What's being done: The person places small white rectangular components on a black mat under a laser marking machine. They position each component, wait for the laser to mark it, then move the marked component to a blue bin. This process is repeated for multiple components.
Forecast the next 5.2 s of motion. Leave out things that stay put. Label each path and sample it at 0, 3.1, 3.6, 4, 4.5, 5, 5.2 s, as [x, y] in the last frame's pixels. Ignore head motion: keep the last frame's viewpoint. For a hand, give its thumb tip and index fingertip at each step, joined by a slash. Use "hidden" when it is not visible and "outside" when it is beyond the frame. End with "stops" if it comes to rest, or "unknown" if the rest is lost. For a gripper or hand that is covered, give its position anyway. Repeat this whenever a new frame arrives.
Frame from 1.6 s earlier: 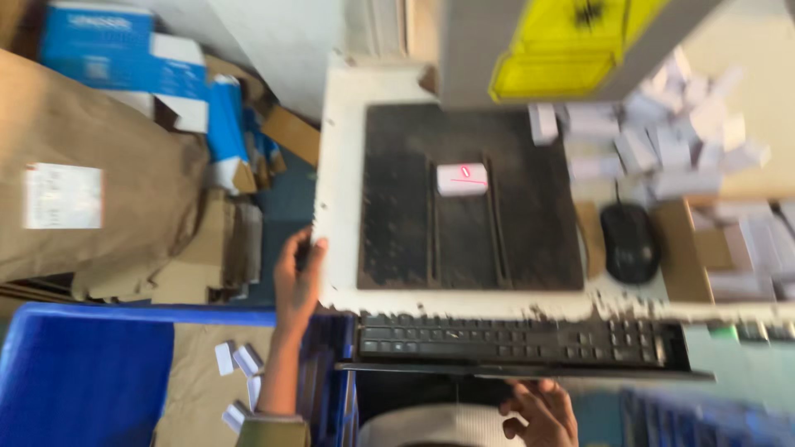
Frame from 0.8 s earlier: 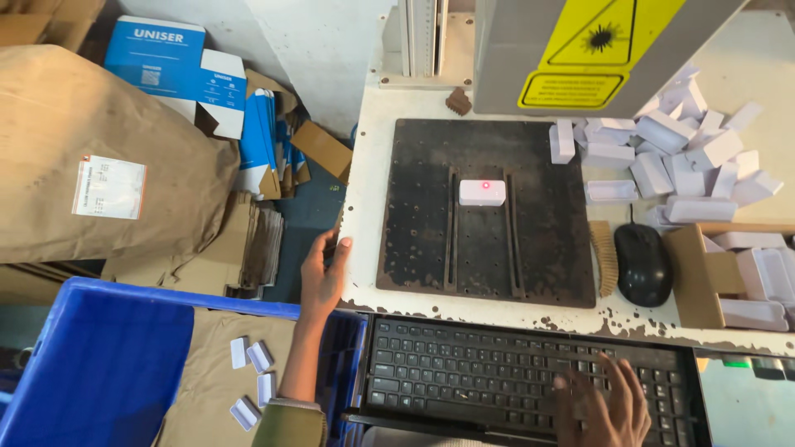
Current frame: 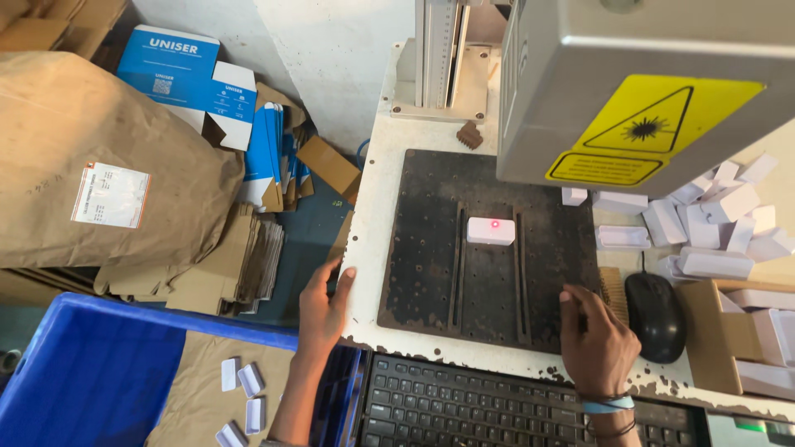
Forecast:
left hand: [354, 269]/[341, 255] [354, 348]/[366, 223] [420, 243]/[427, 217] [424, 266]/[442, 246] [416, 233]/[419, 225] [426, 240]/[427, 235] [427, 241]/[429, 239]

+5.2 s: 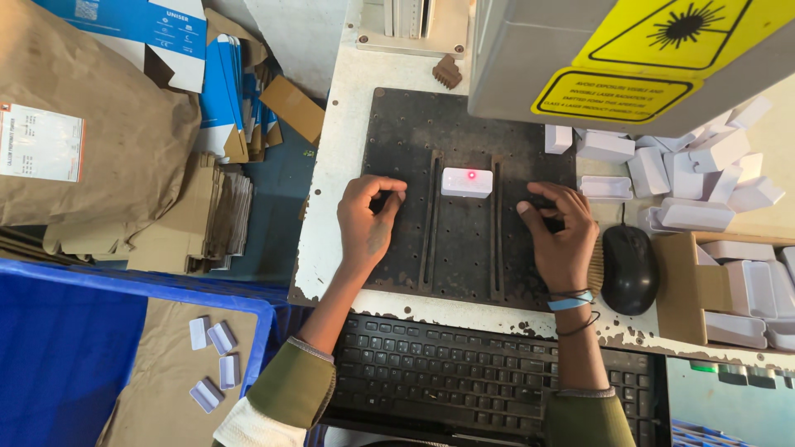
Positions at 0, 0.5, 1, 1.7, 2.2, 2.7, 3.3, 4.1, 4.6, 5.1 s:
left hand: [400, 191]/[402, 188] [401, 192]/[402, 189] [402, 191]/[403, 187] [396, 184]/[396, 179] [406, 181]/[404, 175] [410, 182]/[407, 177] [414, 183]/[411, 180] [414, 184]/[411, 182] [421, 187]/[417, 182] [414, 171]/[411, 175]
right hand: [521, 205]/[530, 186] [521, 207]/[529, 189] [523, 206]/[529, 190] [522, 201]/[527, 190] [525, 197]/[530, 187] [524, 194]/[528, 185] [512, 195]/[516, 182] [513, 199]/[518, 184] [511, 201]/[517, 183] [518, 179]/[520, 170]

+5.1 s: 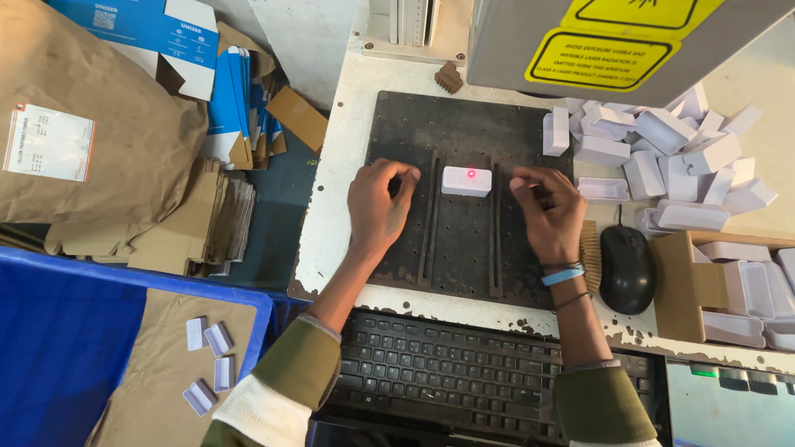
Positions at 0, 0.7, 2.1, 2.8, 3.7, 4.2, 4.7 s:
white rectangular plastic component: [466, 181] [466, 181] [466, 181] [466, 181] [105, 282] [188, 360] hidden
left hand: [416, 172]/[412, 176] [418, 167]/[417, 166] [419, 167]/[418, 167] [463, 207]/[448, 160] [148, 296]/[98, 285] [208, 347]/[157, 350] [152, 265]/[119, 256]

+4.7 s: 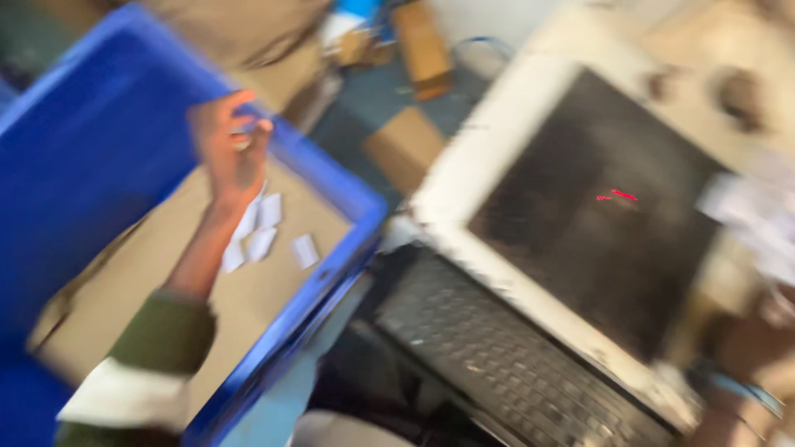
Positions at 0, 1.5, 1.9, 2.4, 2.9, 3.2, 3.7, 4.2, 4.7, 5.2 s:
left hand: [274, 115]/[249, 89] [573, 213]/[591, 178] [574, 212]/[593, 177] [576, 211]/[593, 178] [575, 211]/[594, 178] [573, 212]/[592, 179] [576, 211]/[596, 177] [575, 213]/[593, 177] [573, 214]/[591, 180] [579, 215]/[598, 176]
right hand: [755, 285]/outside [600, 226]/[643, 205] stops

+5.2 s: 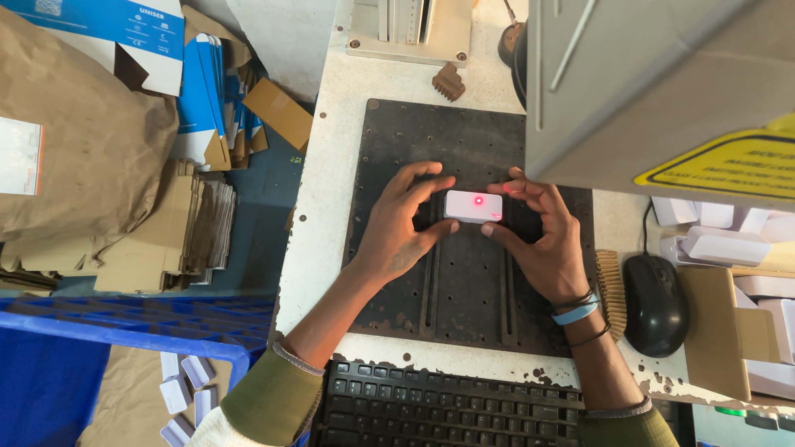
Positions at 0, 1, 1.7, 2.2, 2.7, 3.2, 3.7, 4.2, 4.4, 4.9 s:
brown corrugated cardboard strip: [610, 292] [610, 292] [610, 292] [603, 271] [607, 315] outside outside stops
left hand: [458, 229]/[453, 182] [341, 248]/[336, 238] [347, 256]/[344, 248] [353, 256]/[341, 264] [349, 257]/[338, 270] [350, 255]/[339, 265] [351, 257]/[339, 265] [355, 257]/[340, 268] [356, 256]/[339, 272] [354, 260]/[338, 277]
right hand: [484, 228]/[508, 186] [532, 436]/[549, 417] [562, 334]/[573, 323] [599, 307]/[609, 294] [603, 343]/[620, 334] outside outside outside [579, 321]/[581, 301] [565, 274]/[572, 263]

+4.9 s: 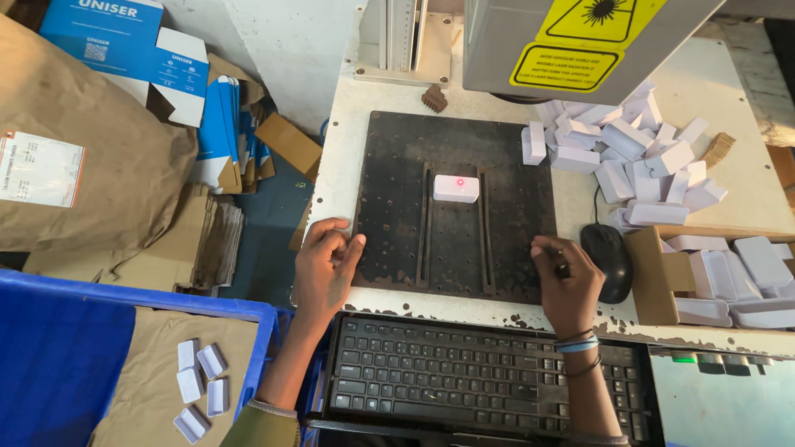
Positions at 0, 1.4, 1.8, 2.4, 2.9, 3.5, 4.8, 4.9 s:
left hand: [361, 239]/[347, 254] [403, 207]/[401, 205] stops
right hand: [535, 248]/[540, 239] [509, 218]/[505, 212] stops

